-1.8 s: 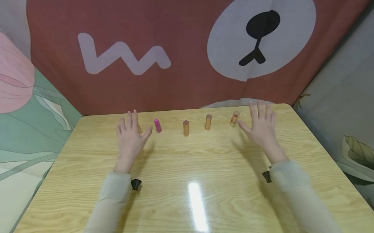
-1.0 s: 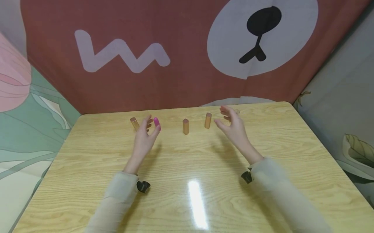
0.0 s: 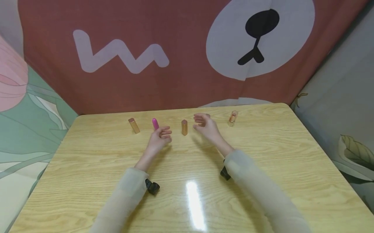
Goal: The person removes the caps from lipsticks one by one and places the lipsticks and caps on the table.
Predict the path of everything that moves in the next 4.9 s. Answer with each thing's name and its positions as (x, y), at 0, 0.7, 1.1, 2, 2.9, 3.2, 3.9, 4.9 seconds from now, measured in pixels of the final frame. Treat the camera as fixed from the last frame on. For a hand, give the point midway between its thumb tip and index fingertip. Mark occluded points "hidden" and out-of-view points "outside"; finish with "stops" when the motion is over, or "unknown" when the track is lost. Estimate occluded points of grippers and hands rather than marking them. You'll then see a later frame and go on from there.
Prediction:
rose-gold lipstick base: (185, 132) (185, 132) (185, 134) (184, 134) (184, 140) (184, 140) (185, 140) (179, 135)
rose-gold lipstick cap: (184, 124) (184, 124) (185, 126) (187, 126) (186, 127) (187, 127) (189, 126) (199, 118)
left hand: (171, 133) (173, 135) (174, 135) (184, 134) (187, 134) (187, 134) (189, 133) (181, 133)
right hand: (195, 120) (186, 122) (185, 124) (189, 125) (188, 125) (189, 126) (192, 123) (202, 117)

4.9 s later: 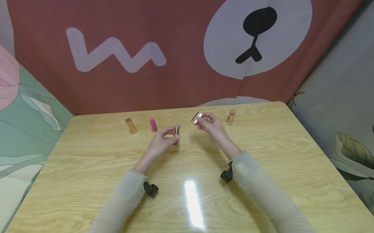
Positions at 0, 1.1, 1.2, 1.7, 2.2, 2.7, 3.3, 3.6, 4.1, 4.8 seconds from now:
rose-gold lipstick base: (177, 135) (153, 135) (150, 135) (138, 136) (127, 137) (122, 139) stops
rose-gold lipstick cap: (197, 118) (219, 119) (222, 119) (235, 122) (245, 124) (248, 128) (251, 129) stops
left hand: (180, 133) (155, 133) (152, 133) (140, 134) (128, 134) (123, 135) stops
right hand: (200, 117) (222, 117) (225, 117) (238, 119) (249, 122) (252, 125) (254, 127) (255, 128) stops

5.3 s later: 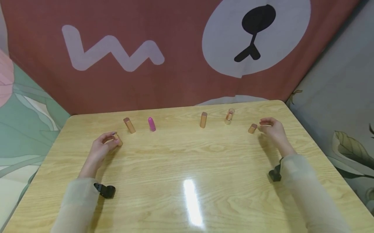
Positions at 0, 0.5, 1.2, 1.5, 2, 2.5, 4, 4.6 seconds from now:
left hand: (118, 136) (119, 136) (120, 138) (120, 139) (121, 138) (120, 138) (107, 122) (116, 117)
right hand: (263, 123) (264, 111) (243, 110) (238, 111) (235, 111) (233, 111) (239, 110) (231, 110)

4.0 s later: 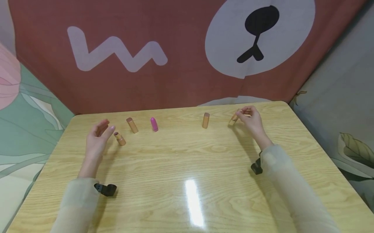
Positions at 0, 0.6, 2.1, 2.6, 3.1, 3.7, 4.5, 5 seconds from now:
red lipstick with shiny gold base: (233, 120) (226, 121) (194, 136) (190, 138) stops
clear pink lipstick cap: (237, 115) (230, 117) (198, 130) (193, 132) (192, 132) (192, 128) (193, 127) (195, 126)
left hand: (110, 122) (120, 117) (184, 137) (190, 139) (191, 139) (192, 136) stops
right hand: (241, 111) (234, 111) (202, 124) (198, 126) (195, 127) (194, 127) (194, 126) (197, 124)

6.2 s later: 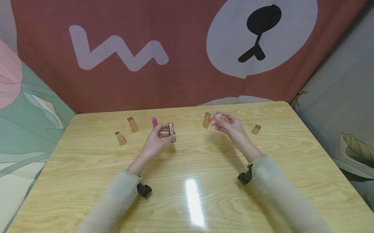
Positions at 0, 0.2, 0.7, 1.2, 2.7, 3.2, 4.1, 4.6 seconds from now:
red lipstick with shiny gold base: (172, 133) (167, 131) (153, 128) (144, 128) (116, 123) (107, 126) (103, 132) (105, 134)
clear pink lipstick cap: (216, 119) (220, 118) (228, 118) (233, 119) (236, 128) stops
left hand: (175, 131) (170, 130) (155, 127) (145, 125) (117, 121) (106, 123) (104, 131) (107, 132)
right hand: (219, 116) (223, 115) (231, 113) (236, 116) (237, 125) (237, 126) (238, 125) (238, 121)

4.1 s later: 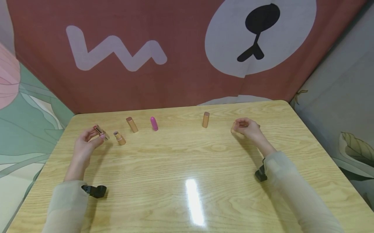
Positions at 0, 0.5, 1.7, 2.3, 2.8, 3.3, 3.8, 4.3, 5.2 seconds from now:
red lipstick with shiny gold base: (102, 133) (103, 135) (109, 140) stops
left hand: (103, 131) (106, 132) (111, 139) (112, 140) (113, 141) (113, 142) (113, 142) (110, 140) (97, 129)
right hand: (237, 125) (237, 121) (229, 109) (222, 109) (215, 112) (213, 113) (209, 115) stops

